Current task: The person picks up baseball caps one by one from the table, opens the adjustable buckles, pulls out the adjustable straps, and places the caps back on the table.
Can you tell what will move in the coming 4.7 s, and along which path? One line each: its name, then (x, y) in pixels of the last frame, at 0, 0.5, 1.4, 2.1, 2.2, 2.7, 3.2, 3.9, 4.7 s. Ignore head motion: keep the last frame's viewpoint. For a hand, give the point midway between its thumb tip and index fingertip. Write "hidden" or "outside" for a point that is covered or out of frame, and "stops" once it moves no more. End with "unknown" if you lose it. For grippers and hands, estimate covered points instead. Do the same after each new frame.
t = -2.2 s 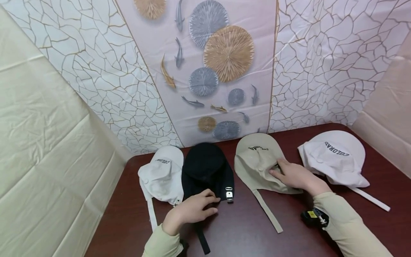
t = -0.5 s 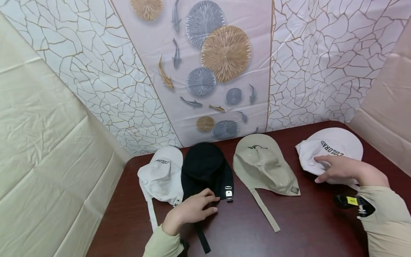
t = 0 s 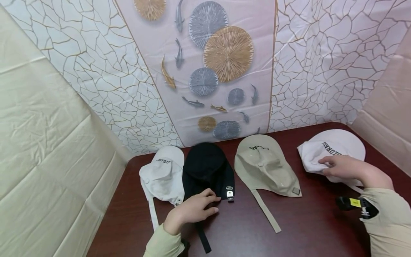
pale pinkish-white baseball cap with COLORADO lettering: (332, 155) (331, 154) (329, 148) (325, 147) (324, 145) (303, 135) (277, 135) (268, 126) (262, 123)
left hand: (223, 204) (224, 204) (308, 161) (317, 147) (316, 145) (299, 137) (264, 133) (249, 129) (246, 129)

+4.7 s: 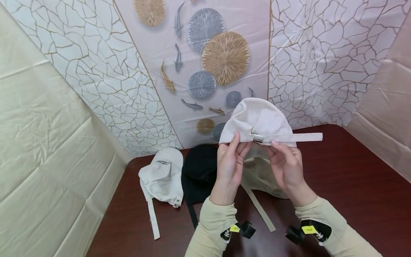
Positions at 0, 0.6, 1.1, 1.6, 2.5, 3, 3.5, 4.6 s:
pale pinkish-white baseball cap with COLORADO lettering: (257, 124) (260, 121) (255, 126) (248, 131) (252, 132) (254, 132) (253, 134) (250, 138)
left hand: (242, 130) (250, 149) (246, 148) (252, 151) (248, 151) (256, 157) (248, 156) (245, 159)
right hand: (273, 138) (276, 136) (269, 140) (263, 145) (263, 145) (263, 148) (264, 149) (262, 151)

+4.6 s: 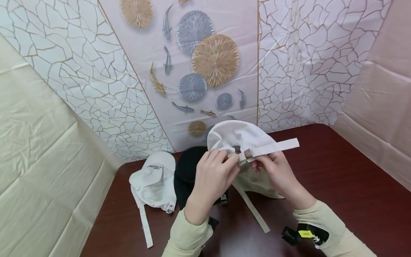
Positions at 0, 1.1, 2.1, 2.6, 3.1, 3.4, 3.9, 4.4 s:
pale pinkish-white baseball cap with COLORADO lettering: (241, 139) (237, 145) (238, 149) (239, 151) (238, 152) (237, 153) (237, 153) (237, 156)

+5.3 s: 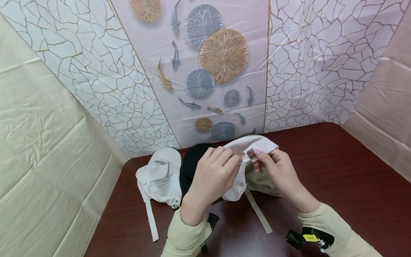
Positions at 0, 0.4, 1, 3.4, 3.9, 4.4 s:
pale pinkish-white baseball cap with COLORADO lettering: (245, 153) (248, 152) (254, 145) (347, 209) (334, 204) (327, 178)
left hand: (242, 159) (234, 158) (246, 165) (327, 225) (321, 235) (322, 201)
right hand: (255, 152) (276, 142) (281, 128) unknown

